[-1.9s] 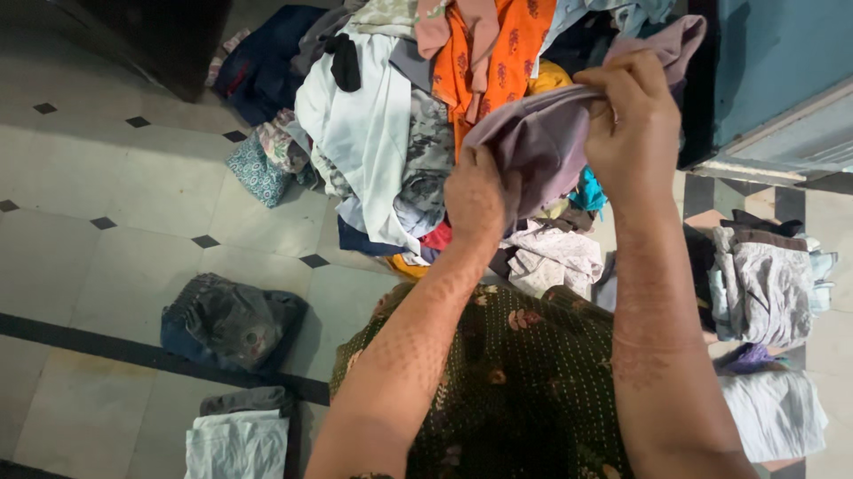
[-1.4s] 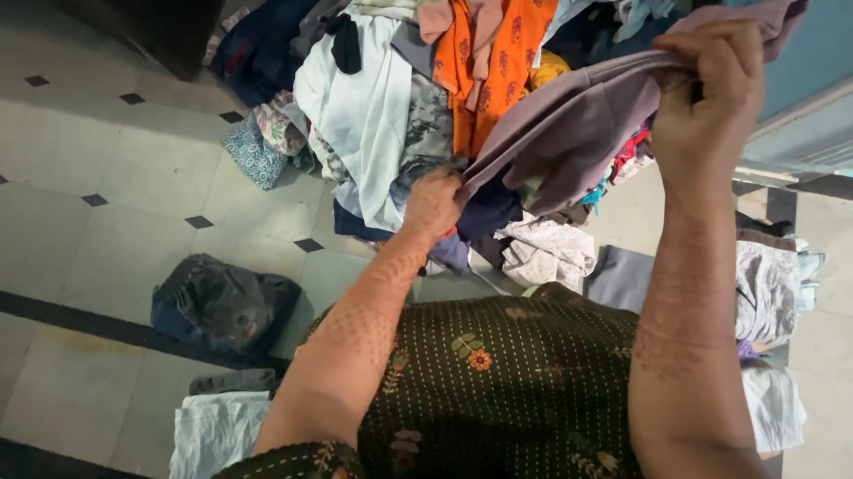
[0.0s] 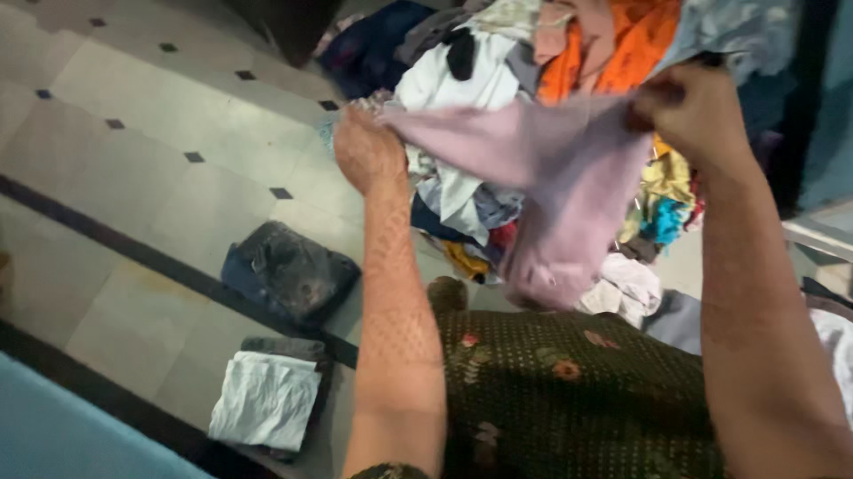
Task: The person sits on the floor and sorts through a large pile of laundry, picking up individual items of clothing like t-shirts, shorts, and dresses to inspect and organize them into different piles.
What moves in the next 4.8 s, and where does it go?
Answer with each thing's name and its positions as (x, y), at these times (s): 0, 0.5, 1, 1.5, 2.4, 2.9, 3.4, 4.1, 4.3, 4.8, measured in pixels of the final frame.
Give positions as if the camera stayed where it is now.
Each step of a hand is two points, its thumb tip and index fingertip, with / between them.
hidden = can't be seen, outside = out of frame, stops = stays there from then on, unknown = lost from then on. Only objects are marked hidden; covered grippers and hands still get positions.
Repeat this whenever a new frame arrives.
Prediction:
dusty pink pants: (576, 180) (439, 44) (461, 86) (492, 105) (485, 82) (500, 98) (501, 106) (687, 256) (799, 275) (797, 340)
left hand: (365, 111)/(363, 110) (325, 120)/(307, 88) (358, 121)/(352, 98) (486, 97)/(487, 59) (467, 109)/(486, 109) (492, 137)/(496, 132) (539, 155)/(547, 167) (647, 258)/(630, 239) (748, 277)/(712, 242) (717, 360)/(731, 339)
right hand: (639, 94)/(649, 81) (626, 23)/(622, 13) (551, 158)/(549, 151) (560, 172)/(574, 169) (528, 107)/(527, 94) (516, 110)/(509, 109) (546, 113)/(539, 120) (701, 274)/(703, 269) (805, 309)/(812, 305) (794, 360)/(792, 357)

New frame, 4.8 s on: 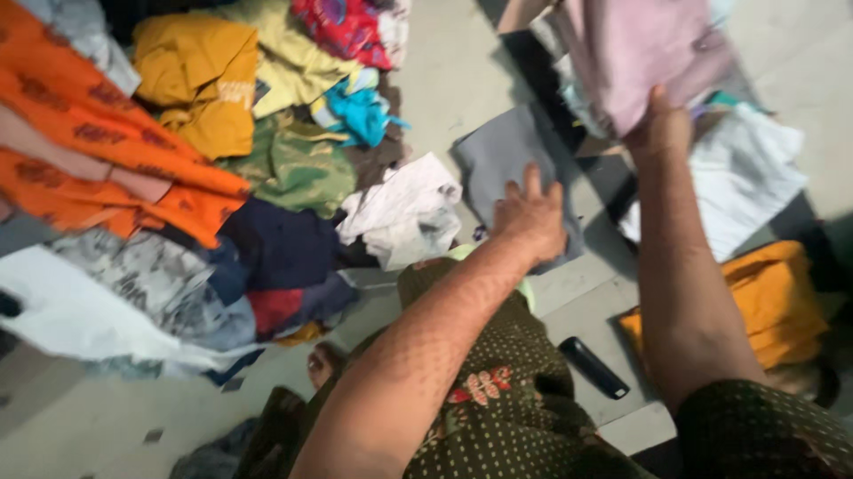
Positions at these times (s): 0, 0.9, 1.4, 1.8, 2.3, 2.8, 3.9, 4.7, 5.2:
dusty pink pants: (646, 53) (636, 49) (661, 32) stops
orange printed garment: (93, 140) (93, 140) (93, 140) (93, 140) (93, 140) (34, 156) (85, 118) (30, 268) (109, 284)
left hand: (557, 223)/(556, 178) (539, 202)/(536, 167) (316, 330)/(286, 294) (175, 351)/(159, 342) (159, 336)/(154, 329) (124, 368)/(75, 365) (88, 342)/(75, 324) (94, 404)/outside (91, 394)/(21, 410)
right hand: (658, 84)/(660, 71) (562, 91)/(587, 38) (474, 177)/(479, 158) (310, 268)/(306, 251) (260, 237)/(259, 224) (171, 263)/(142, 253) (245, 217)/(238, 206) (107, 358)/(123, 364) (142, 412)/(132, 443)

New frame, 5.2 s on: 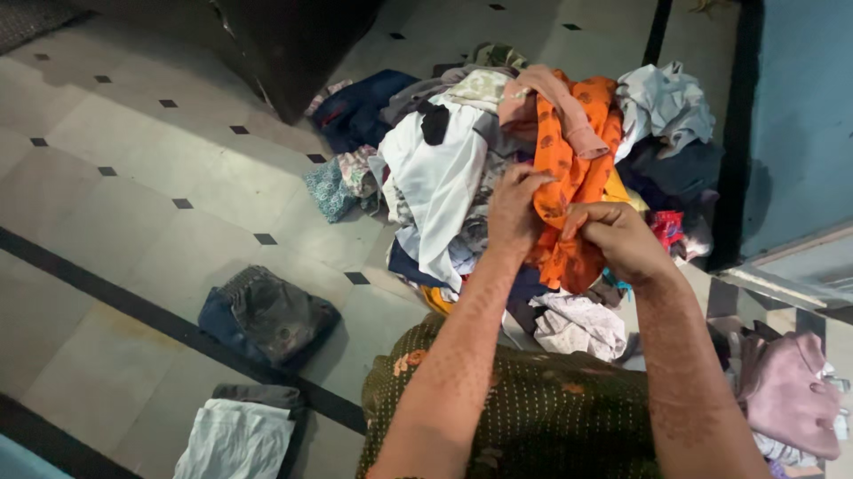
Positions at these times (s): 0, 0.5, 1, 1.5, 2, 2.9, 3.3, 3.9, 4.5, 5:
orange printed garment: (573, 186) (564, 207) (571, 198) (572, 230) (567, 203) (596, 238) (576, 214) (586, 236) (600, 232) (606, 247)
left hand: (545, 205)/(552, 183) (586, 240)/(572, 247) (580, 254)/(564, 230) (529, 192)/(532, 184) (604, 200)/(604, 192) (543, 202)/(561, 178) (582, 263)/(585, 258) (588, 242)/(588, 213) (536, 198)/(539, 186) (661, 315)/(633, 321)
right hand: (581, 235)/(567, 238) (646, 188)/(635, 174) (695, 179)/(693, 169) (704, 192)/(693, 182) (604, 224)/(602, 211) (658, 263)/(633, 245) (620, 247)/(625, 203) (639, 223)/(629, 220) (712, 187)/(703, 193) (774, 182)/(763, 181)

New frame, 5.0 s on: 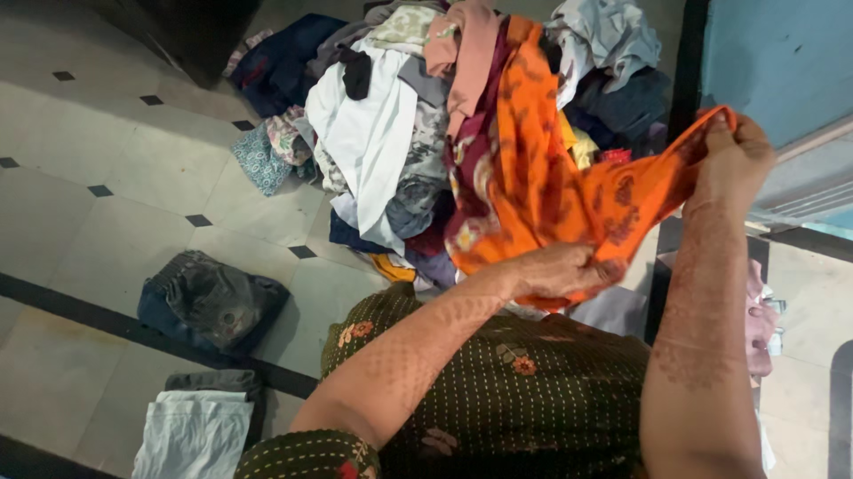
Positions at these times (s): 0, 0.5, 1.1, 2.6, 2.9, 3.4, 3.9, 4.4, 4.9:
orange printed garment: (560, 200) (554, 182) (543, 172) (517, 226) (513, 216) (520, 222) (523, 213) (524, 216) (516, 215)
left hand: (615, 264)/(589, 272) (428, 149)/(431, 134) (333, 124)/(330, 108) (418, 156)/(414, 164) (438, 130)/(448, 140) (545, 150)/(542, 142) (535, 150)/(532, 150) (532, 146)/(530, 150) (526, 143)/(522, 120)
right hand: (719, 116)/(708, 115) (732, 104)/(730, 99) (777, 100)/(767, 91) (632, 139)/(661, 118) (625, 135)/(626, 123) (574, 135)/(582, 117) (573, 132)/(579, 114) (584, 121)/(586, 119) (553, 127)/(554, 130)

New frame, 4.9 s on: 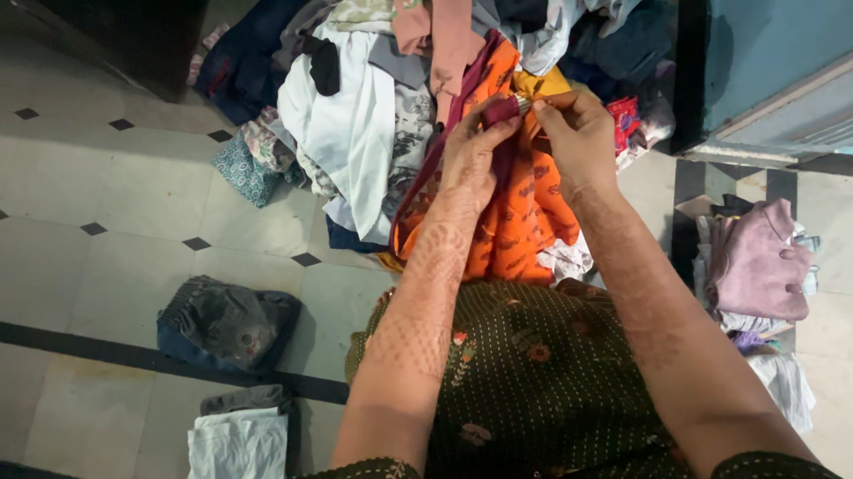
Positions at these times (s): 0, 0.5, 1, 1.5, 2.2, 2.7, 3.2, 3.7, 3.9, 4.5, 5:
orange printed garment: (513, 206) (514, 213) (510, 214) (502, 225) (502, 228) (513, 183) (489, 207) (443, 180) (424, 188) (430, 198) (434, 204)
left hand: (511, 125)/(504, 97) (507, 117)/(484, 103) (494, 122)/(492, 127) (495, 120)/(487, 122) (504, 147)/(496, 123) (442, 109)/(438, 116) (435, 117)/(443, 112) (292, 116)/(301, 117) (254, 133)/(266, 129) (206, 173)/(210, 170) (225, 156)/(229, 150)
right hand: (540, 103)/(541, 105) (545, 95)/(544, 97) (520, 115)/(523, 119) (511, 123)/(503, 125) (521, 122)/(509, 135) (467, 154)/(454, 132) (484, 166)/(483, 151) (456, 253)/(470, 236) (492, 242)/(488, 227) (548, 133)/(556, 128) (588, 121)/(583, 114)

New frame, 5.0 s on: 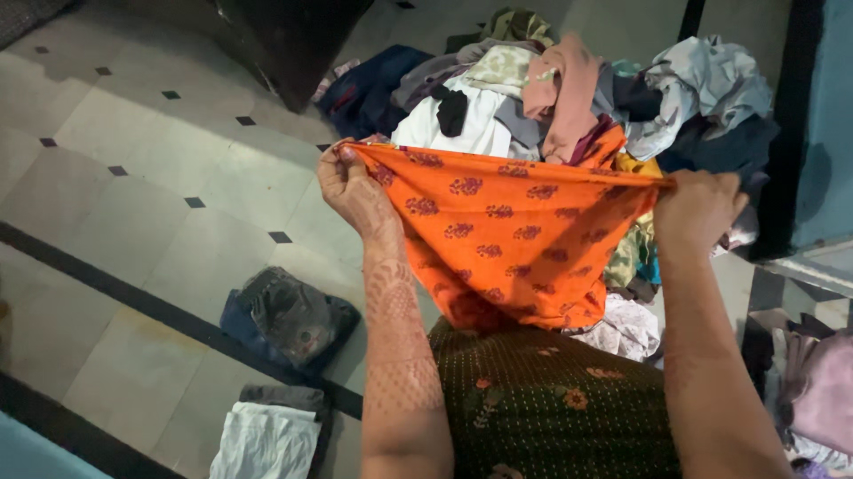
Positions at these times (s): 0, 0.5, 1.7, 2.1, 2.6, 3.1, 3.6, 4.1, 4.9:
orange printed garment: (513, 233) (529, 242) (550, 235) (550, 253) (517, 209) (494, 210) (474, 236) (517, 37) (569, 98)
left hand: (348, 148)/(353, 144) (385, 160)/(391, 162) (483, 147)/(479, 151) (575, 201)/(572, 187) (480, 131)/(491, 106) (409, 119)/(407, 97) (409, 115)/(414, 110) (459, 129)/(465, 113) (557, 186)/(573, 181)
right hand: (676, 190)/(672, 182) (660, 184)/(644, 178) (620, 180)/(606, 165) (585, 173)/(607, 182) (534, 246)/(534, 183) (526, 248)/(558, 197) (525, 335)/(534, 301) outside (584, 176)/(573, 167)

